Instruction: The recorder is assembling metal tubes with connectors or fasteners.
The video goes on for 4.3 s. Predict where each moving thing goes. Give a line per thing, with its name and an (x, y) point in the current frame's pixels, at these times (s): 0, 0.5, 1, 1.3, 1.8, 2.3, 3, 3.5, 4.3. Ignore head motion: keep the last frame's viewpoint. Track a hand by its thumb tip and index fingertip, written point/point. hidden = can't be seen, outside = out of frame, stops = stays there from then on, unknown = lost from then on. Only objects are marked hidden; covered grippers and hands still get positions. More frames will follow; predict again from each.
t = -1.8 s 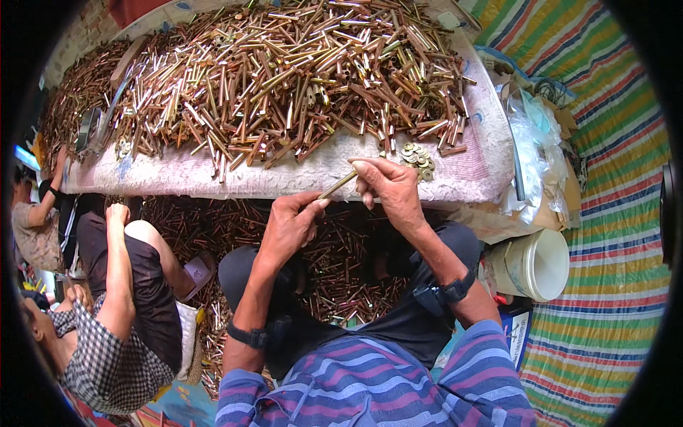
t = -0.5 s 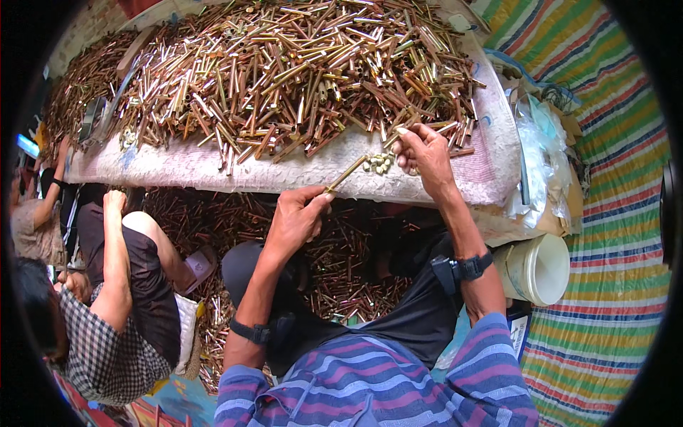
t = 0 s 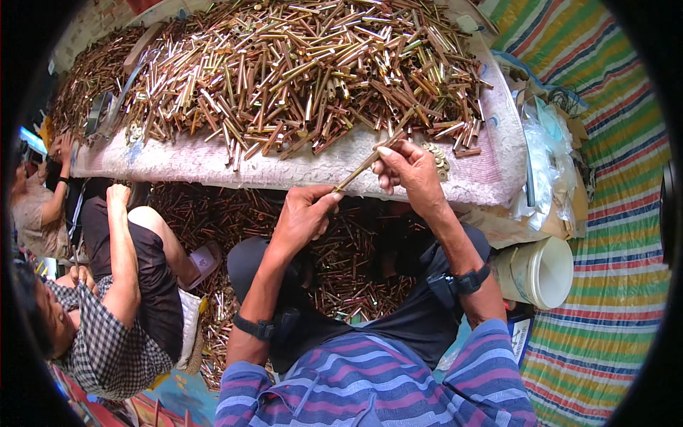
long brass-colored bolt: (353, 176) (357, 177) (353, 176) (355, 176) (361, 179) (363, 186) (362, 194) (364, 197) (363, 200)
copper-colored metal sleeve tube: (388, 144) (359, 174) (353, 176) (355, 176) (361, 179) (363, 186) (362, 194) (364, 197) (363, 200)
small brass cone nut: hidden hidden hidden (400, 144) (383, 163) (383, 173) (382, 185) (387, 188) (386, 193)
left hand: (338, 195)/(340, 204) (344, 201)/(348, 200) (342, 197)/(345, 197) (342, 199)/(346, 198) (345, 202)/(347, 203) (346, 205)/(347, 203) (344, 208)/(342, 204) (347, 213)/(345, 213) (345, 214)/(343, 209)
right hand: (387, 148)/(379, 153) (353, 188)/(350, 183) (396, 145)/(403, 139) (403, 143)/(399, 143) (390, 173)/(386, 161) (390, 180)/(384, 165) (389, 189)/(391, 182) (392, 189)/(391, 182) (392, 187)/(392, 191)

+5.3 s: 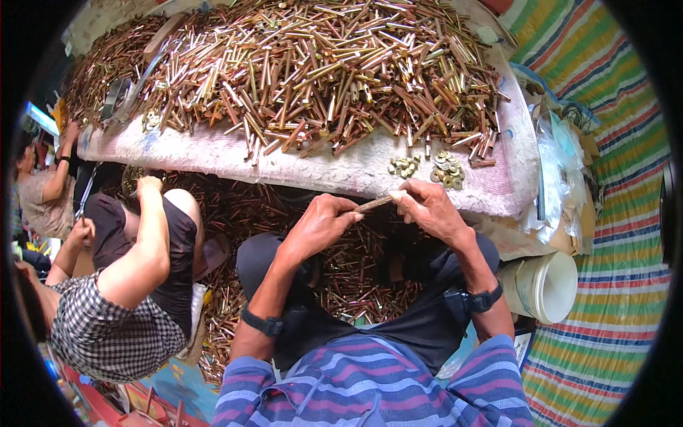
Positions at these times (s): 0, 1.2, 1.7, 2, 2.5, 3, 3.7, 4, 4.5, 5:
small brass cone nut: (392, 197) (391, 189) (395, 213) hidden hidden hidden hidden hidden hidden hidden
long brass-colored bolt: hidden hidden hidden (370, 85) (374, 92) (396, 92) (386, 205) (380, 200) (377, 192) (379, 185)
left hand: (359, 217)/(357, 211) (356, 214)/(353, 208) (361, 223)/(357, 214) (362, 226)/(357, 214) (359, 217)/(352, 205) (352, 195)/(343, 188) (373, 218)/(370, 194) (361, 211)/(356, 213) (359, 204)/(357, 207) (361, 201)/(358, 207)
right hand: (398, 190)/(402, 207) (391, 183)/(404, 205) (381, 90)/(386, 75) (371, 88)/(378, 91) (377, 100)/(383, 100) (421, 102)/(420, 103) (415, 201)/(412, 204) (424, 188)/(414, 182) (440, 155)/(447, 154) (415, 170)/(408, 169)

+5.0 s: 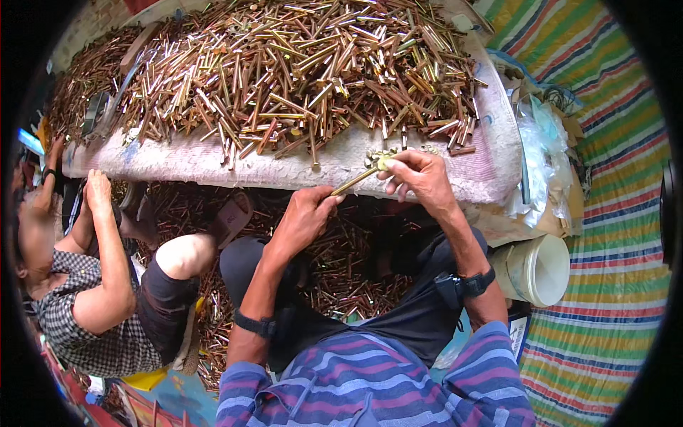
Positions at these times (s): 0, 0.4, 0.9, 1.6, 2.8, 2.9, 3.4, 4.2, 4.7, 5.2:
flat brass washer: (384, 163) (369, 167) (368, 176) hidden (341, 197) (347, 195) hidden hidden hidden hidden
brass-colored metal sleeve tube: (384, 128) (384, 128) (384, 128) (384, 129) (377, 176) (371, 179) (346, 178) (348, 181) (350, 186) (354, 192)
small brass cone nut: hidden hidden hidden hidden hidden hidden hidden (369, 165) (372, 172) (373, 179)
left hand: (338, 198)/(336, 204) (335, 199)/(334, 204) (339, 200)/(336, 210) (334, 195)/(335, 203) (341, 204)/(339, 210) (342, 204)/(341, 209) (334, 196)/(330, 207) (339, 197)/(332, 210) (340, 202)/(333, 214) (344, 210)/(339, 222)
right hand: (391, 163)/(384, 162) (381, 167)/(370, 158) (376, 174)/(364, 169) (382, 141)/(399, 136) (397, 162)/(396, 174) (391, 164)/(390, 175) (371, 154)/(381, 157) (381, 169)/(374, 159) (380, 174)/(372, 164) (383, 180)/(375, 172)

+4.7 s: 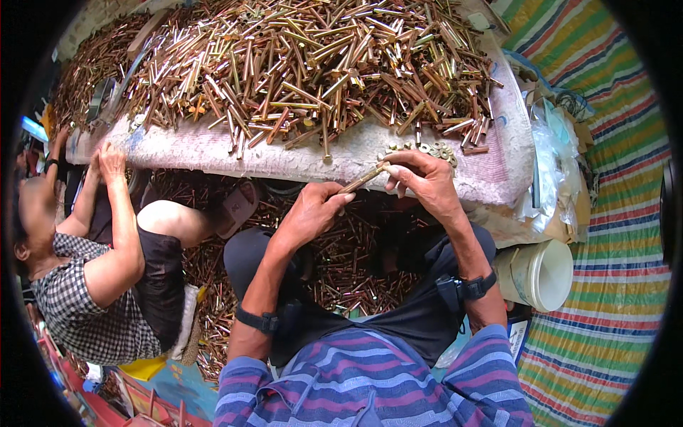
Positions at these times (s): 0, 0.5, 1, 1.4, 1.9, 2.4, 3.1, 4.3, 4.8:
long brass-colored bolt: (363, 180) (366, 186) (366, 188) (363, 195) (363, 204) (359, 203) (356, 203) (350, 204) (349, 203)
brass-colored metal sleeve tube: (363, 180) (367, 186) (366, 188) (365, 195) (367, 203) (363, 201) (358, 201) (349, 202) (347, 201)
small brass cone nut: (385, 167) (387, 173) (387, 175) (383, 183) (383, 194) (379, 193) (374, 195) (368, 196) (368, 196)
left hand: (351, 196)/(344, 208) (355, 205)/(349, 217) (355, 208)/(350, 219) (352, 213)/(345, 224) (351, 221)/(343, 233) (347, 219)/(342, 229) (348, 218)/(340, 228) (340, 215)/(332, 217) (338, 215)/(329, 215)
right hand: (394, 169)/(386, 159) (397, 176)/(389, 167) (397, 178)/(387, 168) (392, 187)/(383, 177) (388, 197)/(383, 190) (384, 192)/(384, 191) (379, 195)/(387, 201) (370, 193)/(382, 212) (368, 188)/(378, 208)

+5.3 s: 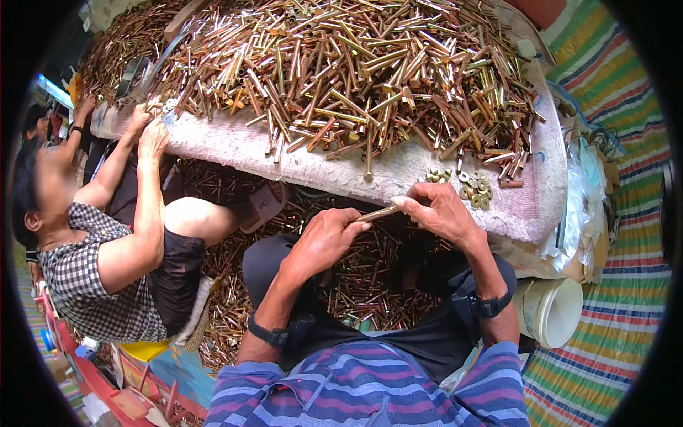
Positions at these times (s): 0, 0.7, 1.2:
long brass-colored bolt: (378, 213) (381, 232) hidden
brass-colored metal sleeve tube: (378, 213) (381, 232) hidden
left hand: (368, 226)/(355, 229) (373, 241)/(363, 231) (365, 200)/(365, 215)
right hand: (402, 198)/(413, 209) (362, 177)/(380, 179) (374, 188)/(376, 196)

